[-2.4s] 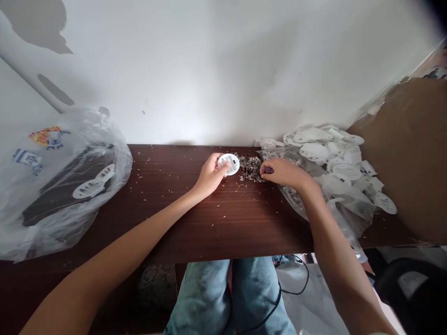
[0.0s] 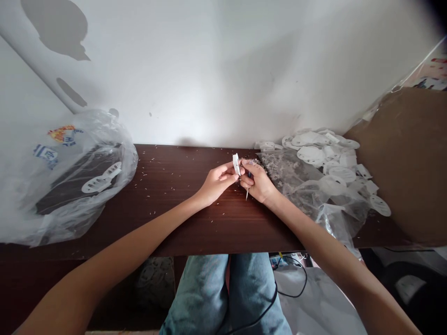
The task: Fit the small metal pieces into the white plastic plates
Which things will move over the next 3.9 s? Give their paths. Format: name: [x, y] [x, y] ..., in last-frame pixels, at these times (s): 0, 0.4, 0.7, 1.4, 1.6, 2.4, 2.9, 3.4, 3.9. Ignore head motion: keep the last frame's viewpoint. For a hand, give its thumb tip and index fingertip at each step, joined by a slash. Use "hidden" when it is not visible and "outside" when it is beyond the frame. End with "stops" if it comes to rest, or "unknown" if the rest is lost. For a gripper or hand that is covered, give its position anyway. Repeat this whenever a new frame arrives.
small blue-handled screwdriver: [248, 188] [246, 187] [246, 189] [241, 193] [242, 193] [250, 188] [252, 191] [254, 193] [258, 163]
left hand: [242, 176]/[244, 169] [235, 174]/[239, 174] [233, 177]/[231, 180] [229, 164]/[228, 170] [230, 164]/[236, 160] [228, 164]/[229, 157] [228, 163]/[230, 161] [238, 172]/[240, 161] [226, 158]/[237, 166]
right hand: [242, 162]/[242, 166] [240, 163]/[243, 169] [238, 165]/[242, 172] [234, 168]/[237, 175] [234, 167]/[238, 174] [240, 165]/[244, 167] [238, 167]/[242, 170] [237, 165]/[244, 170] [244, 160]/[243, 160]

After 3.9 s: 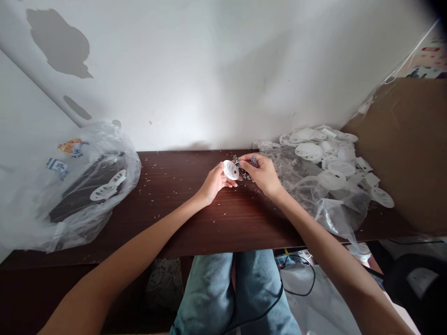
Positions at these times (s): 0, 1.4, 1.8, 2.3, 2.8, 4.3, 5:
white round plastic plate: [230, 170] [228, 169] [230, 172] [228, 173] [231, 171] [229, 163] [221, 166]
small blue-handled screwdriver: [255, 163] hidden [250, 168] [247, 177] [248, 176] [254, 169] [237, 167]
left hand: [224, 160]/[235, 167] [225, 162]/[234, 171] [222, 162]/[234, 163] [219, 161]/[233, 165] [232, 171]/[231, 172] [218, 155]/[242, 174] [230, 168]/[228, 166]
right hand: [241, 161]/[240, 161] [234, 170]/[230, 163] [236, 164]/[236, 165] [232, 169]/[237, 171] [234, 170]/[238, 168] [243, 168]/[241, 166] [239, 170]/[234, 170]

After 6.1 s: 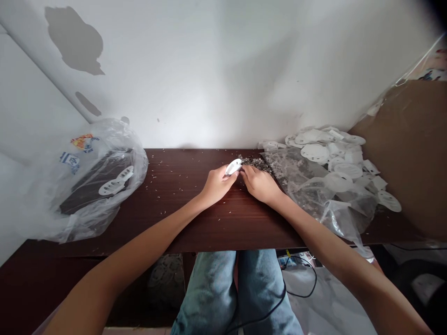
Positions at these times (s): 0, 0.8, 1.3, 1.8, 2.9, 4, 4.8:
white round plastic plate: [234, 167] [226, 161] [221, 162] [226, 164] [242, 179] stops
small blue-handled screwdriver: hidden [245, 169] [254, 163] [260, 168] [258, 164] [253, 167] [253, 177]
left hand: [238, 173]/[239, 172] [234, 165]/[232, 161] [229, 159]/[224, 157] [235, 171]/[224, 154] [236, 171]/[247, 174] [238, 171]/[246, 173] [235, 163]/[245, 173]
right hand: [243, 173]/[243, 173] [243, 172]/[241, 166] [251, 164]/[250, 159] [256, 172]/[253, 170] [243, 165]/[247, 164] [241, 170]/[244, 172] [241, 166]/[241, 172]

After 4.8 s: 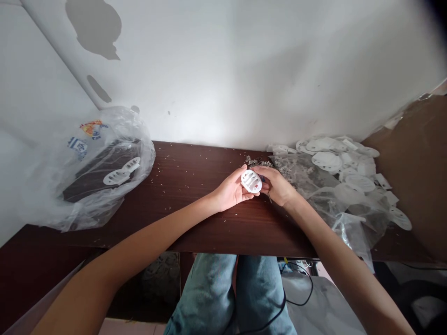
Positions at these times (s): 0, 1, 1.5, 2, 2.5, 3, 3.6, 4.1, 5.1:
white round plastic plate: [251, 181] [244, 175] [246, 169] [238, 162] [237, 161] [239, 162] [238, 166] [239, 168] [232, 158]
small blue-handled screwdriver: [264, 181] [262, 182] [267, 178] [255, 173] [254, 174] [254, 174] [250, 176] [259, 172] [275, 166]
left hand: [246, 164]/[255, 175] [248, 170]/[245, 173] [245, 161]/[254, 168] [245, 169]/[244, 164] [243, 169]/[236, 158] [242, 171]/[237, 160] [243, 173]/[237, 167] [244, 175]/[239, 171] [239, 161]/[232, 156]
right hand: [253, 168]/[251, 173] [250, 170]/[251, 170] [260, 174]/[252, 169] [253, 173]/[250, 171] [252, 174]/[250, 170] [251, 175]/[248, 171] [250, 177]/[249, 178] [251, 180]/[246, 183] [268, 166]/[271, 169]

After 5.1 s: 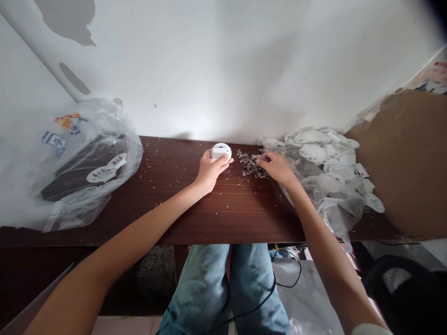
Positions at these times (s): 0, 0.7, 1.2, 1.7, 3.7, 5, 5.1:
white round plastic plate: [221, 153] [236, 164] [234, 164] [167, 167] hidden hidden hidden
small blue-handled screwdriver: [264, 159] hidden hidden [246, 166] [234, 183] stops
white round plastic plate: hidden hidden hidden hidden [306, 147] [226, 158] [227, 158]
left hand: [228, 155]/[222, 150] [229, 167]/[236, 163] [238, 175]/[240, 152] [178, 174]/[169, 158] [194, 194]/[201, 170] [226, 160]/[223, 151] [226, 160]/[226, 151]
right hand: [257, 159]/[260, 162] [244, 160]/[244, 167] [240, 166]/[247, 167] [242, 167]/[238, 167] [307, 152]/[310, 143] [248, 171]/[249, 171] [249, 170]/[249, 171]

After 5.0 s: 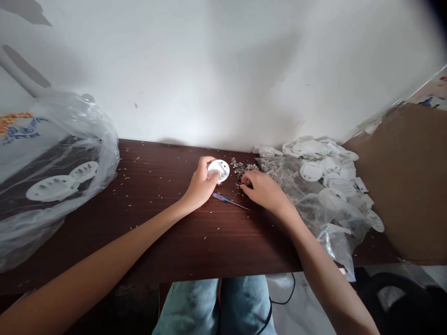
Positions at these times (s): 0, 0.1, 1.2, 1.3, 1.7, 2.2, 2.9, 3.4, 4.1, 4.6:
white round plastic plate: [219, 170] [220, 170] [231, 182] [226, 178] [224, 174] [227, 178] stops
small metal piece: hidden hidden [240, 167] [239, 168] [232, 176] [234, 173] [232, 173] hidden hidden hidden
left hand: [219, 173]/[216, 162] [219, 173]/[219, 163] [230, 176]/[230, 175] [229, 175]/[224, 172] [225, 167]/[230, 168] [226, 174]/[232, 170] [230, 180]/[232, 171] [233, 176]/[234, 169] [231, 178]/[237, 170] [227, 174]/[229, 176]
right hand: [244, 185]/[244, 186] [244, 184]/[245, 186] [241, 172]/[244, 162] [241, 172]/[243, 164] [235, 177]/[234, 175] [239, 174]/[234, 173] [237, 178]/[231, 172] [238, 172]/[238, 168] [239, 174]/[239, 170] [232, 177]/[233, 174]

